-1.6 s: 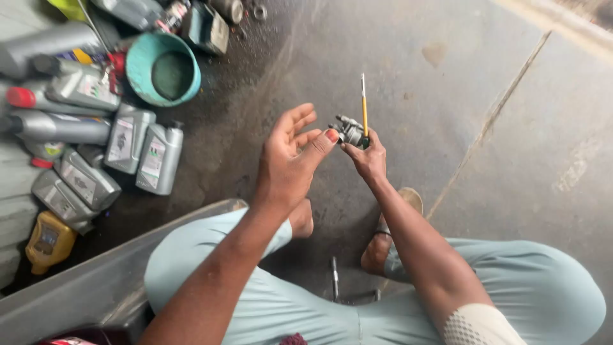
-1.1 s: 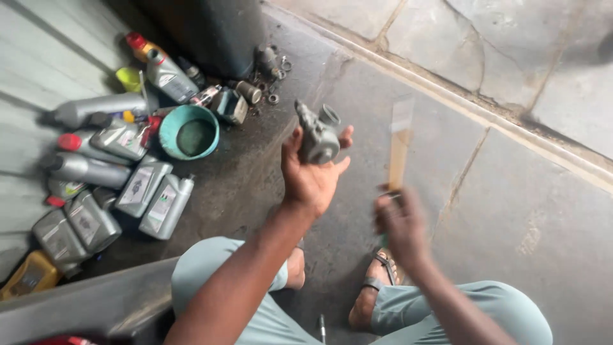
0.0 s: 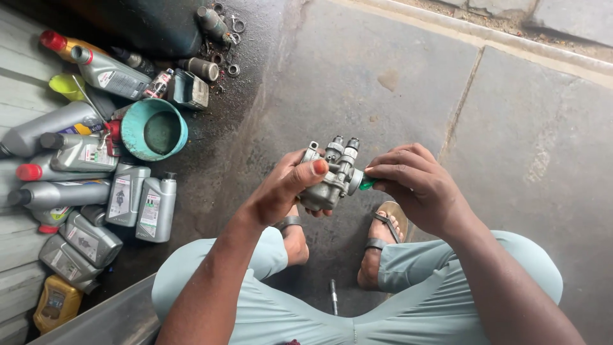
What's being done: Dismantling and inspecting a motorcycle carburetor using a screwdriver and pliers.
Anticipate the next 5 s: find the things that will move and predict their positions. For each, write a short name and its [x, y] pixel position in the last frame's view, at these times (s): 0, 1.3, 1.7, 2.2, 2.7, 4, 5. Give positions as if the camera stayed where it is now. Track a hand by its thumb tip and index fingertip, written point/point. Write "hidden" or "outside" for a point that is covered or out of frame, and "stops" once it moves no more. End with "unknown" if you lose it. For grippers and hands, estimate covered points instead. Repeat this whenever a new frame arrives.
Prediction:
grey metal carburetor body: [335, 171] [345, 162] [306, 136] [309, 141] [237, 131] [263, 135] [281, 138]
yellow screwdriver with green handle: [368, 182] [322, 202] [376, 194] [352, 191] [264, 141] [315, 171] [316, 169]
grey carburetor float bowl: [320, 196] [335, 186] [300, 165] [310, 173] [266, 158] [279, 166] [305, 165]
left hand: [320, 170]/[332, 174] [328, 153]/[346, 168] [284, 137]/[319, 143] [270, 146]/[328, 172] [232, 161]/[243, 109] [230, 159]/[293, 152] [266, 163]/[290, 134]
right hand: [376, 190]/[368, 173] [352, 197]/[355, 189] [399, 164]/[393, 166] [350, 236]/[352, 229] [332, 211]/[329, 190] [337, 195]/[320, 189] [334, 190]/[322, 184]

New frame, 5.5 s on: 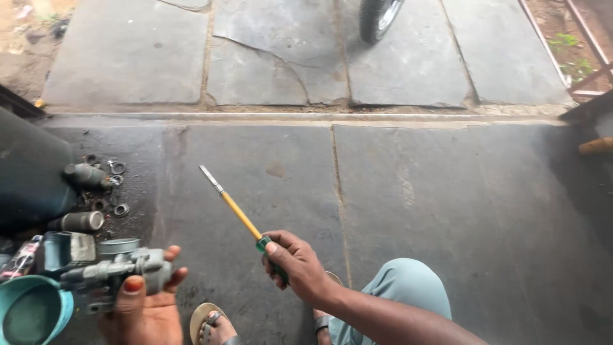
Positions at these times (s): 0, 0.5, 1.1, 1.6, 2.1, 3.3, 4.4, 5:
grey metal carburetor body: [117, 270] [149, 258] [112, 256] [110, 259] [120, 250] [121, 263] [138, 259] [135, 260]
yellow screwdriver with green handle: [243, 218] [245, 236] [234, 272] [235, 274] [230, 281] [234, 299] [241, 302] [237, 307]
grey carburetor float bowl: [156, 268] [147, 267] [137, 266] [132, 273] [142, 263] [146, 267] [164, 266] [162, 268]
left hand: [138, 275]/[128, 248] [125, 272]/[144, 246] [100, 259]/[127, 244] [95, 267]/[106, 247] [91, 258]/[130, 230] [73, 279]/[112, 241] [107, 269]/[131, 233] [99, 274]/[130, 235]
right hand: [273, 242]/[263, 244] [276, 264]/[266, 255] [270, 294]/[260, 281] [271, 296]/[263, 282] [271, 303]/[262, 278] [268, 323]/[259, 301] [269, 326]/[259, 301] [264, 326]/[249, 315]

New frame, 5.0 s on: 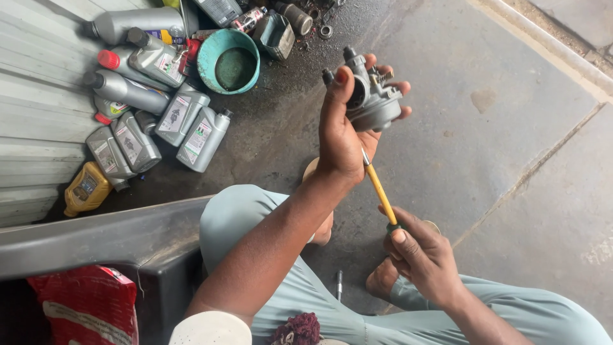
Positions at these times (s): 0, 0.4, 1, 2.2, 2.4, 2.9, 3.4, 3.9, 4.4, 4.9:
grey metal carburetor body: [364, 89] [369, 91] [366, 89] [384, 104] [390, 108] [387, 110] [389, 110] [387, 112] [388, 113] [394, 119]
yellow screwdriver with green handle: [382, 196] [381, 198] [391, 185] [415, 199] [419, 200] [419, 199] [419, 197] [419, 198] [418, 198] [417, 207]
grey carburetor float bowl: [377, 116] [379, 119] [378, 110] hidden hidden [403, 135] [405, 136] [403, 138] [404, 138] hidden
left hand: [339, 79]/[371, 60] [343, 83]/[377, 62] [345, 77]/[362, 55] [416, 112]/[375, 91] [420, 117]/[382, 97] [410, 109]/[378, 94] [413, 110]/[377, 95] [411, 113]/[375, 97] [413, 112]/[377, 98] [421, 123]/[384, 104]
right hand: [397, 233]/[383, 210] [394, 235]/[383, 212] [397, 224]/[404, 195] [413, 214]/[409, 214] [429, 200]/[403, 209] [427, 202]/[405, 209] [427, 202]/[406, 208] [427, 202]/[406, 208] [426, 202]/[406, 210] [421, 200]/[398, 206]

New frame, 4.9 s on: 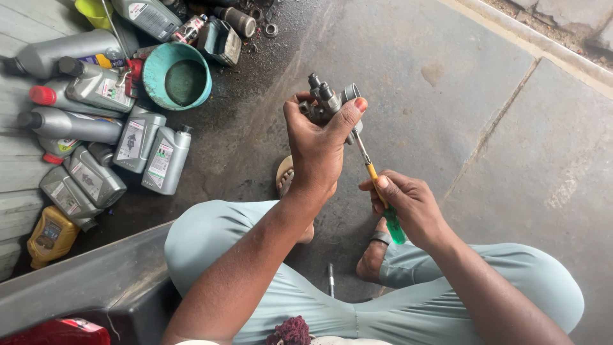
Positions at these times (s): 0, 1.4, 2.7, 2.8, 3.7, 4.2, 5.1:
grey metal carburetor body: [332, 106] [349, 119] [376, 135] [379, 133] [388, 134] [357, 122] [320, 98]
yellow screwdriver with green handle: [377, 186] [379, 199] [404, 201] [404, 198] [414, 198] [382, 195] [367, 179]
grey carburetor float bowl: hidden hidden [378, 160] [384, 160] [390, 166] [363, 153] [333, 122]
left hand: [357, 106]/[321, 93] [374, 124]/[337, 107] [373, 143]/[359, 125] [375, 144]/[361, 123] [385, 144]/[381, 119] [371, 118]/[361, 116] [319, 90]/[322, 91]
right hand: [379, 179]/[361, 188] [372, 180]/[369, 184] [396, 161]/[395, 155] [405, 156]/[401, 153] [409, 160]/[405, 162] [383, 180]/[376, 171] [373, 193]/[358, 179]

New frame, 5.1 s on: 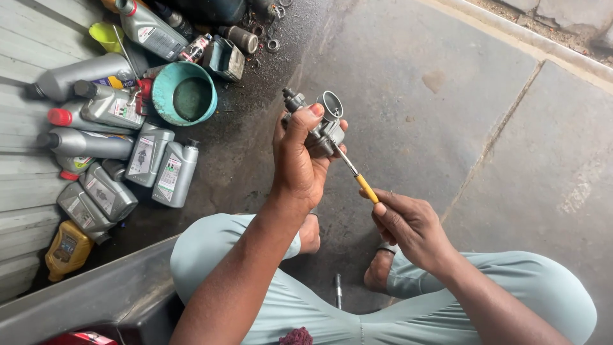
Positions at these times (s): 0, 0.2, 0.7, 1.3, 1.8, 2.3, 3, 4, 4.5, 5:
grey metal carburetor body: [318, 118] [318, 118] [323, 122] [338, 132] [347, 140] [349, 148] [346, 149] [335, 137] [327, 137] [340, 137]
yellow screwdriver with green handle: [371, 194] [372, 194] [377, 199] [385, 210] [395, 220] [405, 193] [401, 198] [403, 191] [397, 204] [397, 172]
grey carburetor float bowl: [331, 141] [331, 140] [336, 149] [350, 161] [358, 166] hidden hidden [385, 169] [380, 164] hidden
left hand: [316, 110]/[320, 110] [317, 109]/[320, 110] [331, 119]/[325, 111] [350, 130]/[336, 118] [358, 138]/[347, 126] [371, 153]/[347, 135] [369, 156]/[344, 137] [303, 107]/[347, 124] [299, 105]/[339, 127] [336, 122]/[347, 125]
right hand: [377, 208]/[362, 194] [377, 208]/[361, 197] [377, 203]/[365, 202] [373, 199]/[370, 200] [375, 193]/[380, 185] [378, 177]/[378, 177] [371, 188]/[379, 152] [369, 179]/[386, 180] [370, 173]/[384, 169] [384, 163]/[395, 153]

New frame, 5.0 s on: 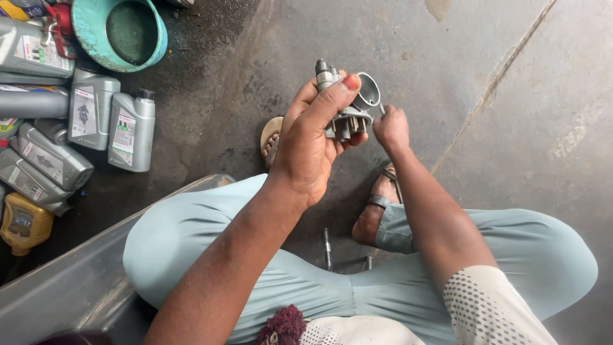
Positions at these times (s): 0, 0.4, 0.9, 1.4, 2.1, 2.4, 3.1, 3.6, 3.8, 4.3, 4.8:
grey metal carburetor body: [347, 103] [362, 113] [357, 109] [362, 118] [375, 136] [395, 151] [390, 163] [386, 142] [365, 113] [377, 134] [378, 159]
yellow screwdriver with green handle: [387, 129] hidden hidden hidden hidden hidden hidden hidden [431, 127] [423, 138] [423, 138]
left hand: [345, 83]/[352, 84] [369, 142]/[378, 74] [369, 128]/[361, 66] [386, 151]/[371, 91] [397, 171]/[364, 88] [406, 188]/[394, 101] [400, 198]/[388, 99] [402, 181]/[369, 94] [385, 136]/[358, 97] [375, 111]/[378, 109] [365, 124]/[369, 119]
right hand: [373, 120]/[385, 108] [418, 65]/[414, 56] [439, 99]/[430, 62] [424, 140]/[410, 132] [453, 125]/[450, 128] [425, 160]/[425, 140] [402, 175]/[420, 136] [453, 90]/[447, 91] [403, 127]/[409, 120] [420, 88]/[414, 79] [386, 154]/[409, 145]

